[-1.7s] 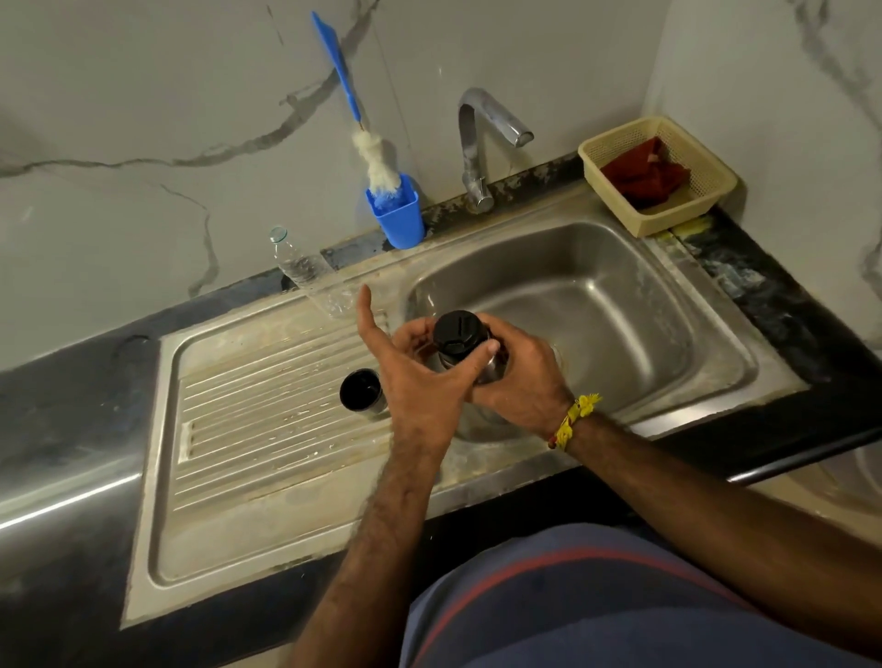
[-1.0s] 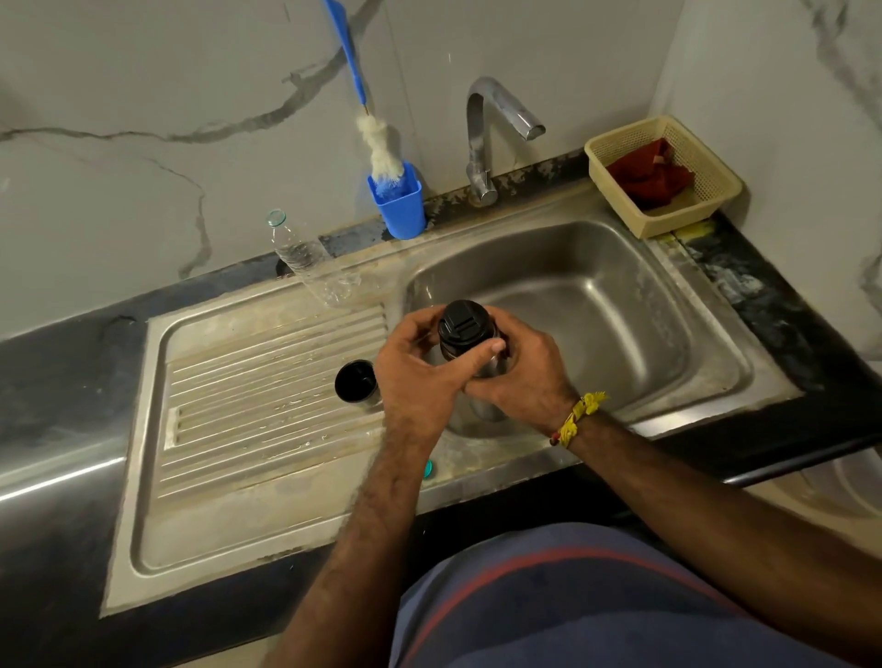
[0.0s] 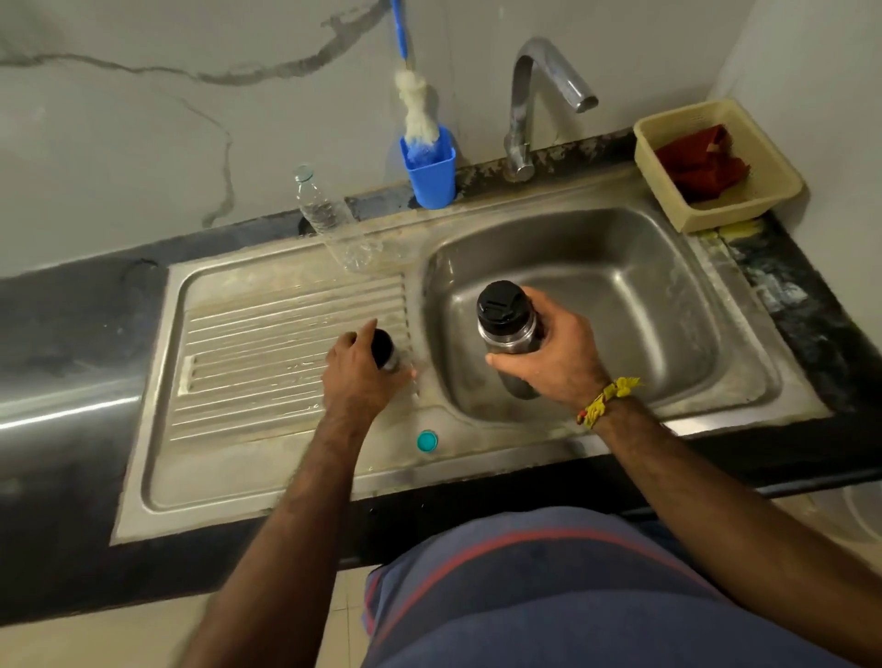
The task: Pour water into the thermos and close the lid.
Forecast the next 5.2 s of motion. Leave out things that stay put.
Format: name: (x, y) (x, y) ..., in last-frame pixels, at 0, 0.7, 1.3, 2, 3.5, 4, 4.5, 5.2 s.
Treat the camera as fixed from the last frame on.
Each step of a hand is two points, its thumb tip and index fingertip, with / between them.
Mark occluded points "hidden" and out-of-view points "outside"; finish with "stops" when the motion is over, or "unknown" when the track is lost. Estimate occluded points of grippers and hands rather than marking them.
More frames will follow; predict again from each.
stainless steel thermos: (514, 350) (511, 342) (511, 345) (505, 352) (505, 367) (456, 322) (376, 288) (266, 268)
steel thermos cup lid: (380, 351) (495, 284) (505, 302) (504, 318) (503, 322) (443, 276) (351, 234) (208, 221)
left hand: (410, 369)/(370, 323) (509, 313)/(475, 261) (511, 346)/(505, 241) (526, 355)/(482, 236) (419, 342)/(368, 296) (366, 386)/(315, 361) (376, 391)/(316, 361) (380, 397)/(310, 364)
right hand: (484, 357)/(503, 293) (480, 351)/(500, 300) (480, 358)/(520, 269) (476, 368)/(511, 271) (476, 370)/(519, 276) (431, 331)/(471, 238) (360, 296)/(401, 206) (244, 277)/(276, 197)

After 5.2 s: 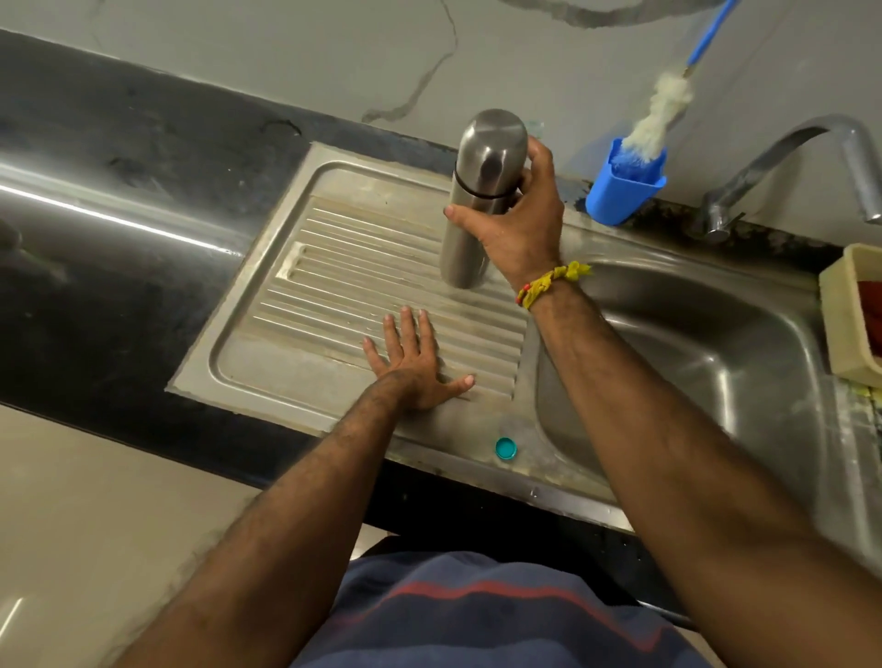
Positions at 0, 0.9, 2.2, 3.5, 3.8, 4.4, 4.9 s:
stainless steel thermos: (477, 216) (439, 160) stops
steel thermos cup lid: (492, 152) (443, 90) stops
clear plastic bottle: (516, 185) (516, 185) (516, 185) (630, 311) (629, 320) (586, 316) (545, 192)
teal bottle cap: (506, 449) (506, 449) (530, 394) hidden hidden hidden (551, 151)
left hand: (475, 381)/(418, 313) (475, 390)/(418, 313) (541, 216)/(461, 182) (638, 352)/(628, 296) (637, 366)/(611, 283) (584, 353)/(570, 278) (576, 210)/(532, 168)
right hand: (443, 212)/(512, 145) (403, 141)/(463, 114) (536, 399)/(541, 391) (695, 249)/(704, 245) (690, 266)/(705, 283) (649, 268)/(656, 285) (673, 276)/(665, 287)

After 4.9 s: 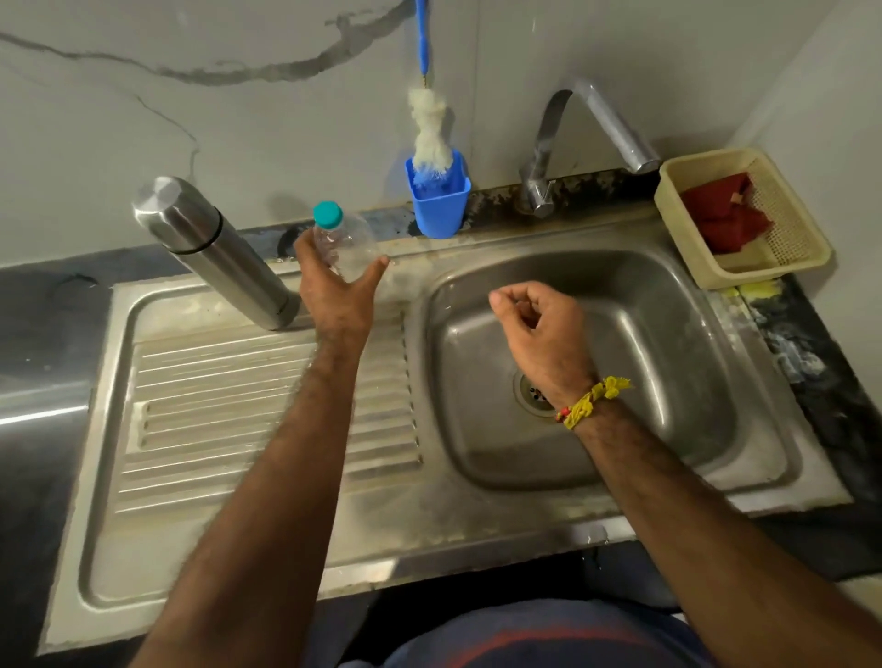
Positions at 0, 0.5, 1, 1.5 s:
teal bottle cap: (328, 213) (309, 209) (330, 195) (319, 201)
left hand: (387, 255)/(326, 232) (376, 267)/(312, 238) (375, 270)/(319, 225) (383, 289)/(296, 251)
right hand: (496, 292)/(496, 302) (483, 301)/(484, 308) (496, 314)/(500, 318) (487, 314)/(492, 312)

